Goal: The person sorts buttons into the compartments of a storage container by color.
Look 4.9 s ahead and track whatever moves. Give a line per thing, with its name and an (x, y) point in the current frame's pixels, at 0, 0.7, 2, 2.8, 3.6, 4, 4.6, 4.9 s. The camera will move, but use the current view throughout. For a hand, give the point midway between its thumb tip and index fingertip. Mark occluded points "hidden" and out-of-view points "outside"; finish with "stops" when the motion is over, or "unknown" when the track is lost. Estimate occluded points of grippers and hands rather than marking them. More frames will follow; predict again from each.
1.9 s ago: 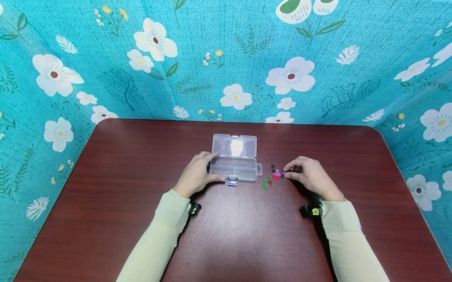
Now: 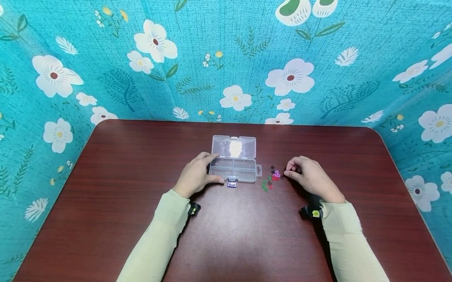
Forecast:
small purple button: (285, 172) (282, 170) (268, 165) (261, 163) (256, 162) (252, 162) stops
right hand: (291, 173) (288, 171) (275, 165) (266, 163) (261, 162) (257, 162) stops

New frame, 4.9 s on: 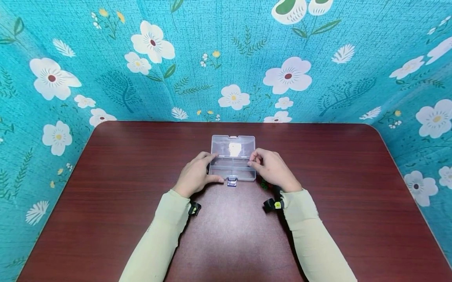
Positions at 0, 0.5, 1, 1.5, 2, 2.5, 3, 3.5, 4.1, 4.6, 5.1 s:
right hand: (254, 163) (254, 164) (255, 163) (255, 163) (255, 163) (256, 161) (262, 159) (271, 157) (276, 158) (277, 160) (280, 162)

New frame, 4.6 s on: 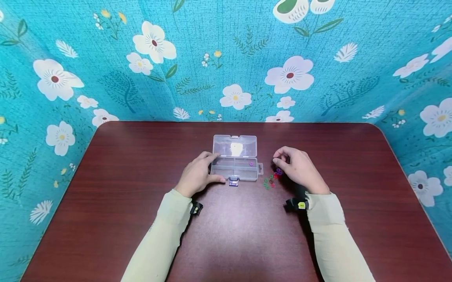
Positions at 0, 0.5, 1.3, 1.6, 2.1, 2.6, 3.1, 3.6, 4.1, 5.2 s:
right hand: (279, 159) (282, 162) (283, 167) (284, 167) (283, 167) (283, 168) (284, 169) (284, 169) (285, 168) (278, 167)

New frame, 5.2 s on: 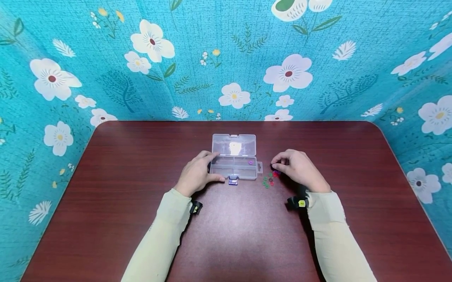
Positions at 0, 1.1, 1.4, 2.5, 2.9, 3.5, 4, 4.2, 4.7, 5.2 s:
small purple button: (272, 164) (261, 163) (258, 162) (248, 161) stops
right hand: (277, 166) (266, 163) (263, 162) (252, 162) (251, 162) (251, 163) (251, 161) (252, 161) (256, 158) (263, 157)

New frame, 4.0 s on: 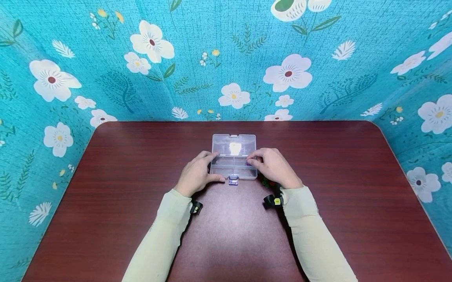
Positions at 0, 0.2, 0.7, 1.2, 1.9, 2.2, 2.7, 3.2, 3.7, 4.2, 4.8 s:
right hand: (251, 161) (252, 161) (256, 159) (263, 157) (270, 157) (273, 158) (278, 161) (281, 166) (282, 170) stops

